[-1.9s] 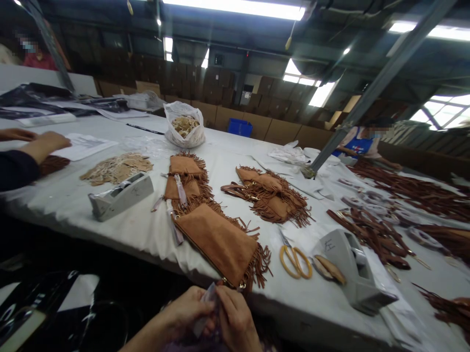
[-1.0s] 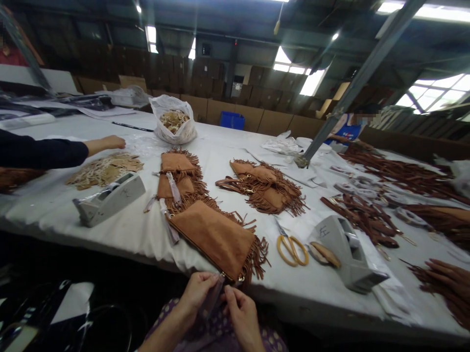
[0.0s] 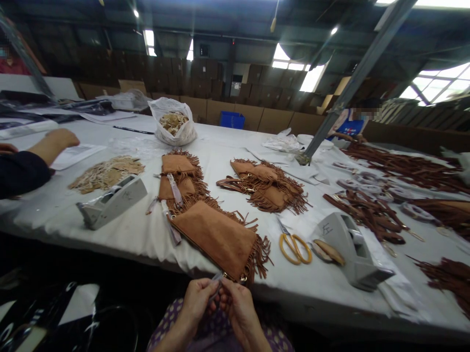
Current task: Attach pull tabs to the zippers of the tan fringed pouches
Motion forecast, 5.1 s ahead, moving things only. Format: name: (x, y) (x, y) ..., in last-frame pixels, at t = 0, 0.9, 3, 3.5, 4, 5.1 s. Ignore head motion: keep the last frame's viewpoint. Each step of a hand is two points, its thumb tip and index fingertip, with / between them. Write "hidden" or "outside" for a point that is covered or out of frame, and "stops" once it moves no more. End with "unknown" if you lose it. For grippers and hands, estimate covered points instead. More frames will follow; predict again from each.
translucent white paper sleeve: (217, 284) (218, 293) hidden hidden (218, 294) (219, 292)
left hand: (220, 277)/(219, 292) (212, 293)/(225, 281) unknown
right hand: (223, 276)/(221, 288) (222, 277)/(221, 288) (395, 265)/(386, 273) (398, 272)/(401, 278) (385, 299)/(383, 306) (223, 280)/(225, 300)

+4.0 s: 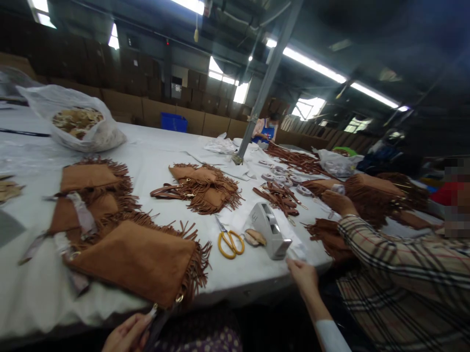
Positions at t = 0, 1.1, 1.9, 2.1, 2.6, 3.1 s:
translucent white paper sleeve: (150, 321) (149, 318) (150, 327) (148, 327) (145, 320) (140, 319)
left hand: (153, 308)/(146, 332) (149, 308)/(151, 320) (153, 298)/(146, 317) (152, 299)/(142, 319) (147, 302)/(146, 321) (141, 315)/(139, 316)
right hand: (289, 257)/(289, 263) (155, 302)/(158, 325) (155, 309)/(159, 324) (170, 308)/(172, 310) (148, 314)/(168, 278) (177, 281)/(178, 272)

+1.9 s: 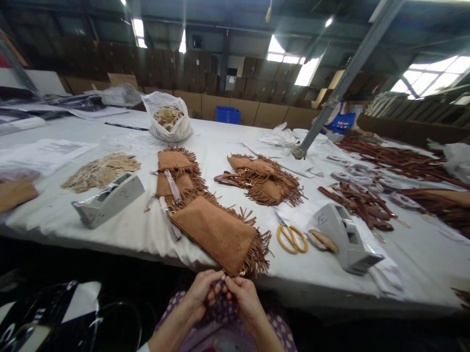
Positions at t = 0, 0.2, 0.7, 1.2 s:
translucent white paper sleeve: (222, 288) (220, 288) (220, 281) (215, 280)
left hand: (224, 267)/(217, 280) (223, 267)/(215, 280) (221, 269)/(218, 282) (217, 277)/(214, 277)
right hand: (227, 276)/(227, 289) (238, 280)/(236, 283) (225, 277)/(234, 256) (247, 260)/(244, 253)

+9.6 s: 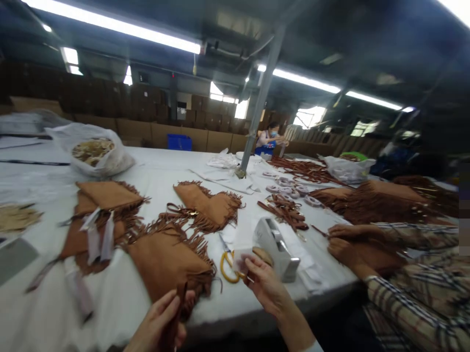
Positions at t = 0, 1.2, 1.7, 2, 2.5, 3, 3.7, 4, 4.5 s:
tan fringed pouch with wrist strap: (169, 264) (162, 273) (164, 271) (164, 271) (161, 270) (160, 270) (154, 273) (158, 270) (161, 270)
translucent white paper sleeve: (243, 260) (221, 303) (211, 301) (205, 301) (210, 306) outside outside outside outside
left hand: (183, 293)/(188, 294) (186, 314)/(185, 336) (190, 322)/(187, 350) (190, 318)/(185, 345) outside/(181, 349) (138, 336)/(150, 338) outside outside outside
right hand: (246, 259)/(244, 256) (215, 296)/(217, 299) (209, 297)/(210, 301) (197, 308)/(196, 310) (204, 306)/(203, 306) outside/(165, 350) (155, 325)/(155, 332) (154, 326)/(161, 320) (161, 321)/(168, 318)

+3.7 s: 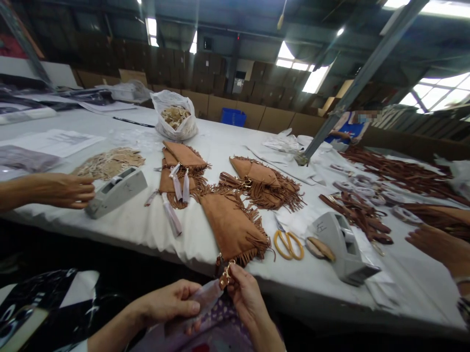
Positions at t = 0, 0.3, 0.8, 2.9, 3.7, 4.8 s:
translucent white paper sleeve: (202, 298) (208, 296) (210, 299) (229, 273) (202, 295) (211, 295)
left hand: (202, 308)/(205, 311) (217, 284)/(214, 299) (217, 296)/(213, 300) (237, 261)/(231, 266) (215, 275)/(210, 292) (225, 284)/(224, 283)
right hand: (232, 262)/(229, 268) (230, 263)/(232, 262) (235, 262)/(236, 263) (233, 261)/(228, 271) (227, 260)/(225, 268) (226, 265)/(229, 280)

